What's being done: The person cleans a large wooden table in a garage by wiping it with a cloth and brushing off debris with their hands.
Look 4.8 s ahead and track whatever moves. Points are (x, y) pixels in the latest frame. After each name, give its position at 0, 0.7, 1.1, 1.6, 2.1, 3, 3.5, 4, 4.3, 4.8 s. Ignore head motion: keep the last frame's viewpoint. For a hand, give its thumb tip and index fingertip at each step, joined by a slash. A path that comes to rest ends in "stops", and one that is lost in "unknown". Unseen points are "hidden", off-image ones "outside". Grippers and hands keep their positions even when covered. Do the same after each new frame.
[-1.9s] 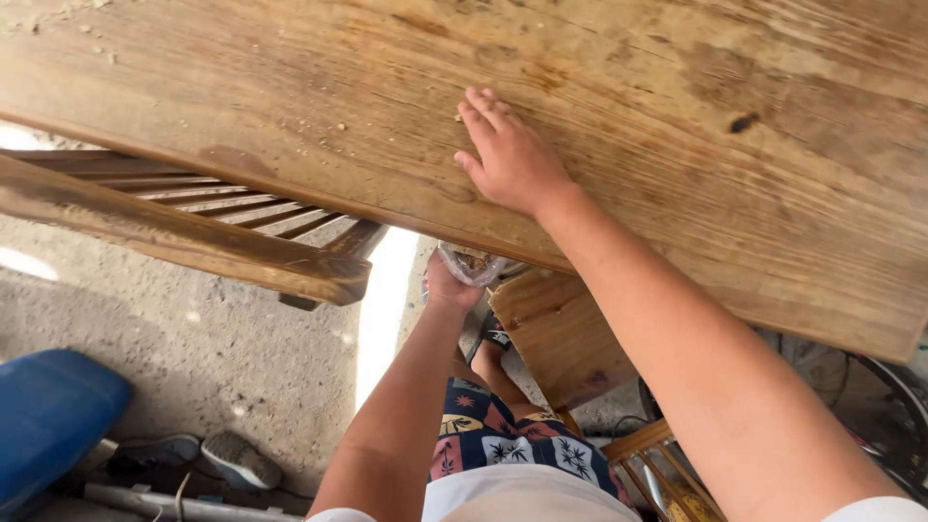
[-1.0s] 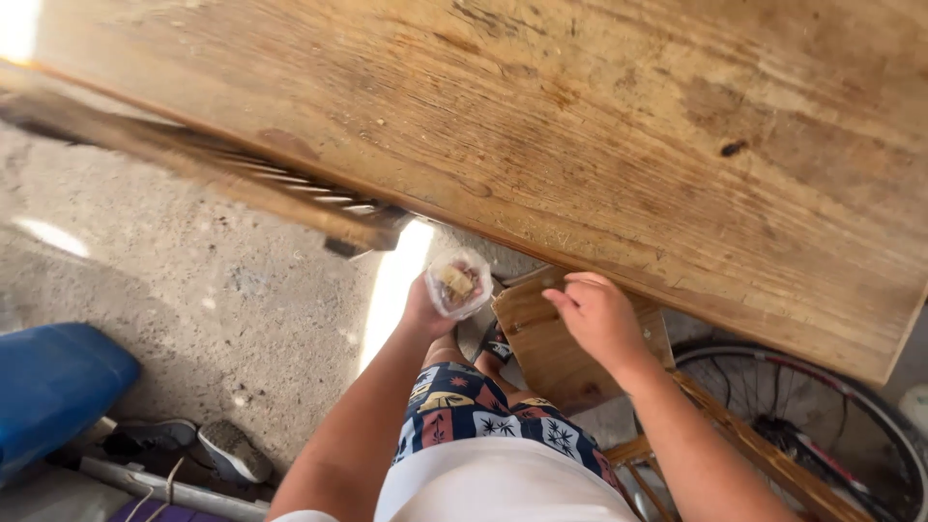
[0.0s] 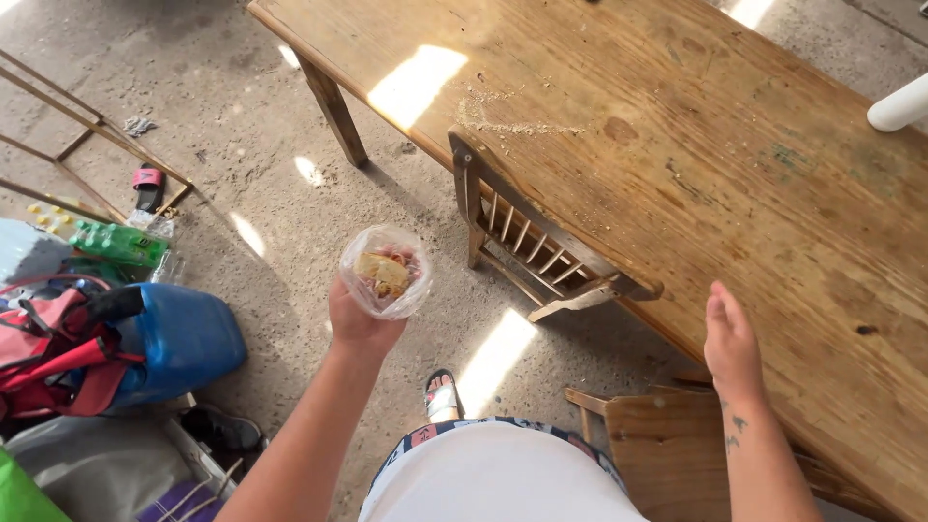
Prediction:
clear plastic bag of food scraps: (386, 271) (408, 195) (417, 185) (414, 178) (439, 189) (439, 193) (426, 183) (438, 189) (430, 185) (415, 182)
left hand: (358, 254)/(390, 238) (392, 179)/(407, 176) (401, 172)/(413, 169) (400, 166)/(412, 163) (430, 183)/(433, 180) (424, 203)/(438, 199) (423, 178)/(442, 170) (423, 178)/(443, 171) (417, 176)/(438, 169) (407, 170)/(428, 163)
right hand: (716, 295)/(717, 285) (579, 136)/(604, 124) (530, 117)/(560, 107) (425, 93)/(444, 78) (441, 79)/(443, 75) (429, 116)/(437, 99) (402, 112)/(402, 99) (452, 105)/(461, 86) (462, 134)/(481, 105) (403, 130)/(393, 118)

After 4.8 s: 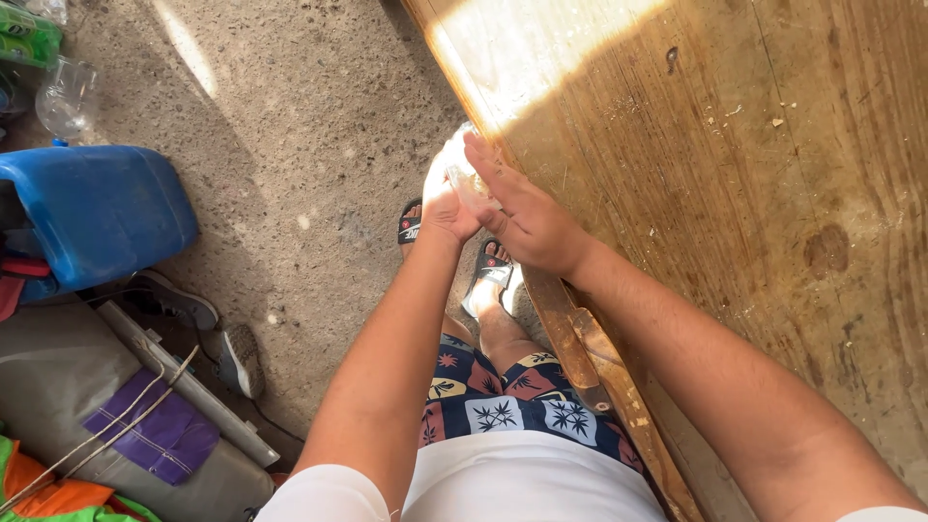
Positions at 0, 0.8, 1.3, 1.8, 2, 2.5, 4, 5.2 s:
clear plastic bag of food scraps: (464, 170) (472, 160) (460, 116) (479, 169) (471, 155) (418, 170) (364, 147) (627, 440)
left hand: (457, 147)/(493, 139) (441, 132)/(473, 115) (444, 112)/(472, 94) (438, 150)/(466, 137) (415, 167)/(441, 156) (408, 110)/(439, 102) (311, 138)/(343, 130) (643, 397)/(715, 413)
right hand: (481, 213)/(467, 146) (513, 134)/(531, 54) (444, 202)/(441, 150) (541, 198)/(580, 115) (454, 240)/(446, 172) (567, 110)/(617, 154) (416, 98)/(432, 105) outside

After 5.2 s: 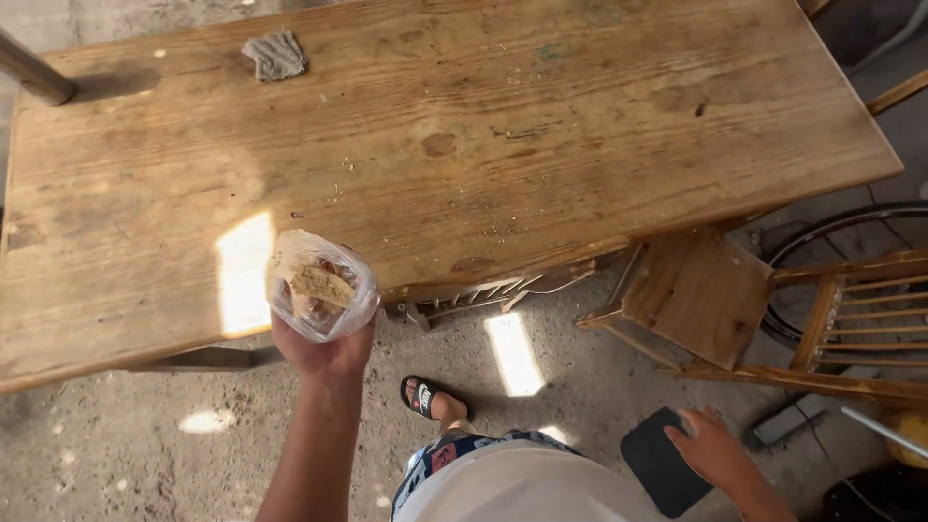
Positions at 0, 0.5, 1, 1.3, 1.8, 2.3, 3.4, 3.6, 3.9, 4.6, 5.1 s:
clear plastic bag of food scraps: (320, 287) (221, 422) (167, 389) (181, 354) (111, 499) outside outside (115, 473) (320, 391) (377, 334) (413, 332)
wooden chair with spindle back: (493, 290) (493, 290) (493, 290) (504, 292) (470, 300) (330, 352) (222, 488) stops
left hand: (282, 279)/(304, 254) (162, 445)/(192, 377) (114, 397)/(150, 349) (130, 372)/(160, 333) outside/(69, 484) outside outside (55, 497)/(83, 450) (283, 403)/(306, 367) (354, 335)/(371, 314) (385, 330)/(402, 315)
right hand: (665, 423)/(680, 413) (702, 357)/(712, 342) (580, 264)/(591, 231) (495, 289)/(508, 269) (423, 288)/(458, 311) (218, 358)/(249, 389) (291, 265)/(296, 258) (346, 193)/(351, 169) (337, 192)/(335, 159) (370, 333)/(340, 306) (529, 175)/(527, 150)

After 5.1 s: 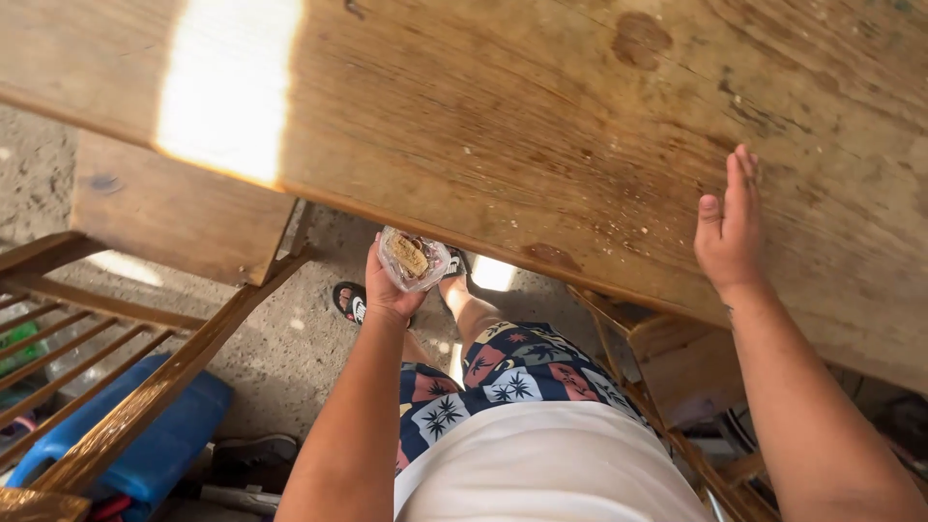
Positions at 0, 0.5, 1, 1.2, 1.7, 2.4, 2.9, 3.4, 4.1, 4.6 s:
clear plastic bag of food scraps: (412, 258) (450, 256) (444, 260) (460, 269) (469, 261) (283, 441) outside outside outside outside
left hand: (380, 238)/(410, 227) (420, 222)/(449, 214) (421, 233)/(445, 224) (439, 244)/(464, 244) (455, 246)/(479, 247) (273, 369)/(305, 354) outside outside outside outside
right hand: (702, 197)/(730, 156) (564, 216)/(609, 164) (537, 161)/(556, 86) (513, 192)/(508, 114) (468, 343)/(440, 286) (522, 263)/(501, 257) (454, 470)/(479, 429) outside outside outside

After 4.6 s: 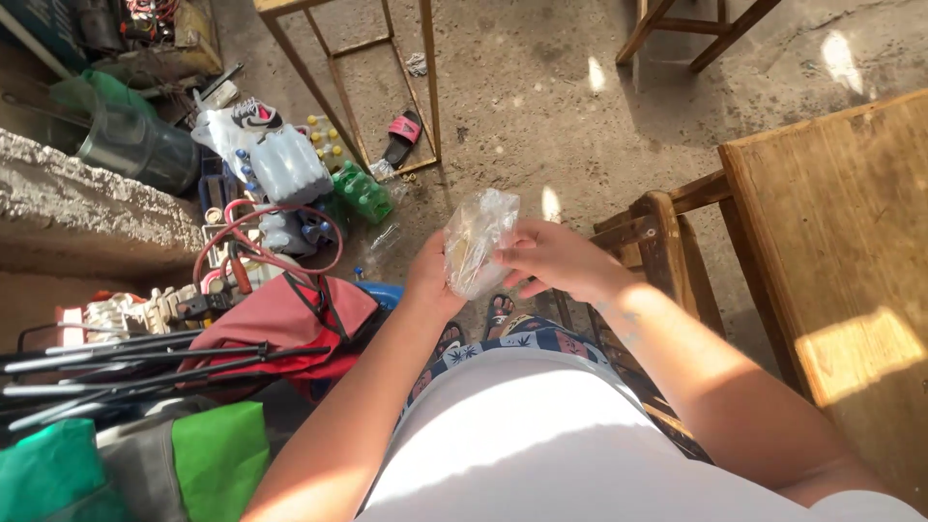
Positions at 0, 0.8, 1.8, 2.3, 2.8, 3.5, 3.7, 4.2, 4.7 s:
clear plastic bag of food scraps: (480, 242) outside outside outside outside outside outside hidden hidden
left hand: (466, 230)/(478, 237) (527, 37)/(513, 66) outside outside outside outside outside outside outside
right hand: (491, 253)/(501, 254) outside outside outside outside outside outside outside outside

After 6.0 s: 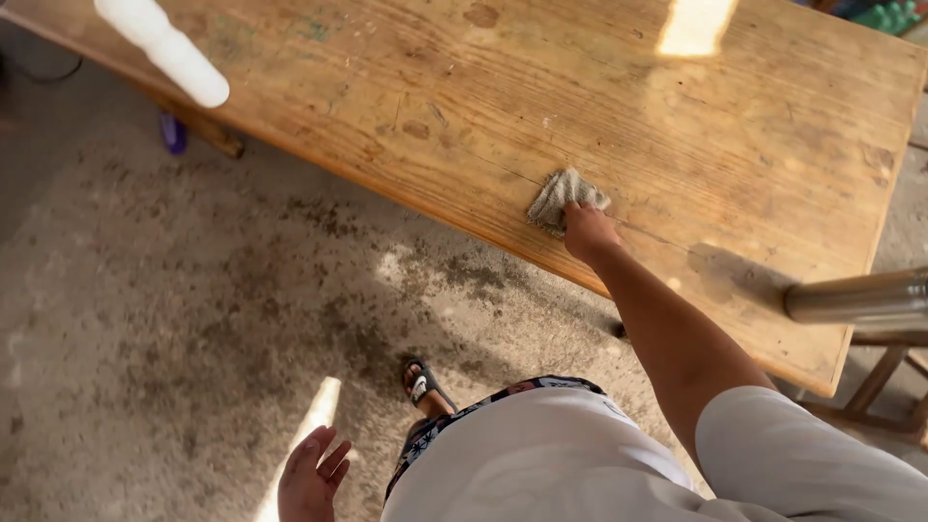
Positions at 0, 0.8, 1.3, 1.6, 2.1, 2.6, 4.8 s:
small gray cloth: (566, 200) (566, 225) (636, 64) outside outside (766, 91) (844, 115)
left hand: (312, 440)/(324, 430) (395, 186)/(396, 183) (507, 135)/(511, 101) (530, 125)/(536, 85) stops
right hand: (578, 228)/(567, 217) (544, 201)/(587, 203) (620, 39)/(655, 42) outside outside (780, 85)/(793, 83) (832, 92)/(850, 104)

